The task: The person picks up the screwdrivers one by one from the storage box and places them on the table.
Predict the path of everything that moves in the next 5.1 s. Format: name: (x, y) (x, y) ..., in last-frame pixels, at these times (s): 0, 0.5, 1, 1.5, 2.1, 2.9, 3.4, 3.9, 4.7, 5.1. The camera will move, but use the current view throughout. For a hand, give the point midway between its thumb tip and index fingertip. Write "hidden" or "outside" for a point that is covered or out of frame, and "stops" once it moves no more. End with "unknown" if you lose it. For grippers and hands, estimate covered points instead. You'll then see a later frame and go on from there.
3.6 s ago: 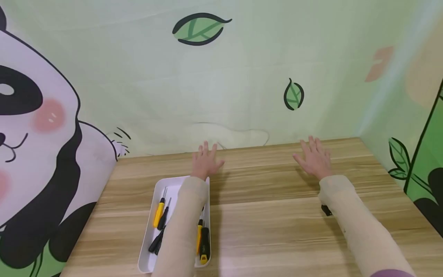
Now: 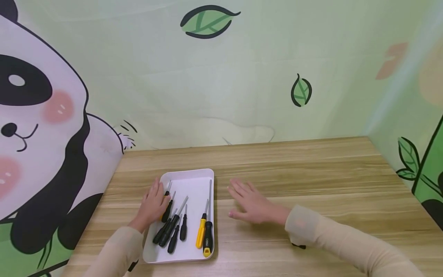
long screwdriver with black and yellow handle: (208, 225) (208, 225) (208, 225) (208, 225) (208, 225) (205, 224) (205, 225) (204, 225) (202, 219) (204, 212)
right hand: (225, 194) (216, 205) (206, 213) (205, 223) (205, 226) (200, 221) (200, 218) (199, 218) (198, 214) (202, 206)

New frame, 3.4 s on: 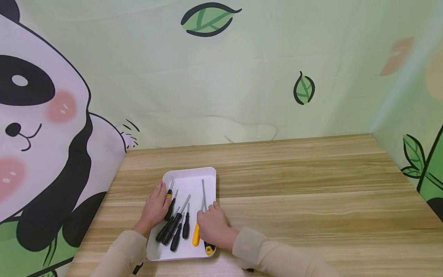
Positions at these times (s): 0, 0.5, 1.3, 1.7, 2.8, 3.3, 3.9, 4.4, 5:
long screwdriver with black and yellow handle: (207, 223) (206, 223) (204, 218) (206, 211) (225, 190) (234, 188) (239, 191) stops
right hand: (203, 216) (202, 217) (201, 212) (204, 205) (221, 185) (229, 183) (234, 186) stops

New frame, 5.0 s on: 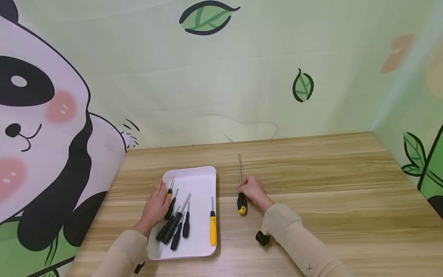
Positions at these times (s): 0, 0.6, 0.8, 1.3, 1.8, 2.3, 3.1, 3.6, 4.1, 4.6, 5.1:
right hand: (236, 185) (236, 186) (235, 186) (235, 186) (234, 186) (235, 181) (227, 175) (213, 183) (203, 195) (198, 205) (198, 215)

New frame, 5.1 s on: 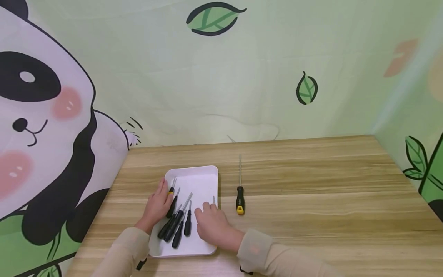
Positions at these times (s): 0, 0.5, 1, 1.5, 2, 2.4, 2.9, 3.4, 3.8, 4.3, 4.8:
short screwdriver with yellow handle: (215, 220) (215, 220) (215, 220) (214, 220) (212, 219) (213, 219) (212, 219) (210, 222) (208, 222) (205, 212) (206, 198)
right hand: (200, 214) (194, 218) (188, 216) (192, 208) (196, 209) (200, 211) (200, 211) (202, 212) (201, 212) (200, 202) (201, 187)

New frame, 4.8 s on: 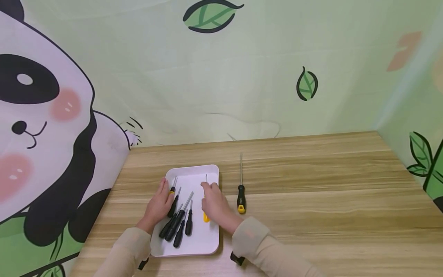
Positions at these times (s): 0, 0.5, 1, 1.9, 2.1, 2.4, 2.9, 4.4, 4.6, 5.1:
short screwdriver with yellow handle: (206, 198) (212, 190) (221, 185) (238, 180) (242, 179) (248, 179) (251, 184) (251, 191) stops
right hand: (202, 186) (208, 180) (216, 177) (231, 173) (235, 172) (241, 172) (244, 177) (242, 182) stops

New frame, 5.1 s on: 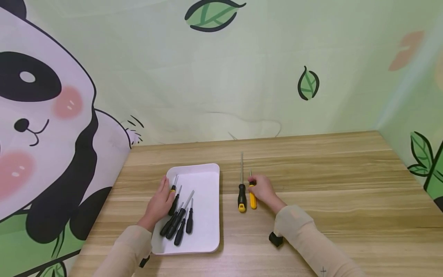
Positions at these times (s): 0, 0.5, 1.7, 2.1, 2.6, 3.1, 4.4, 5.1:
right hand: (243, 181) (243, 181) (241, 181) (242, 182) (243, 182) (239, 175) (206, 190) (195, 198)

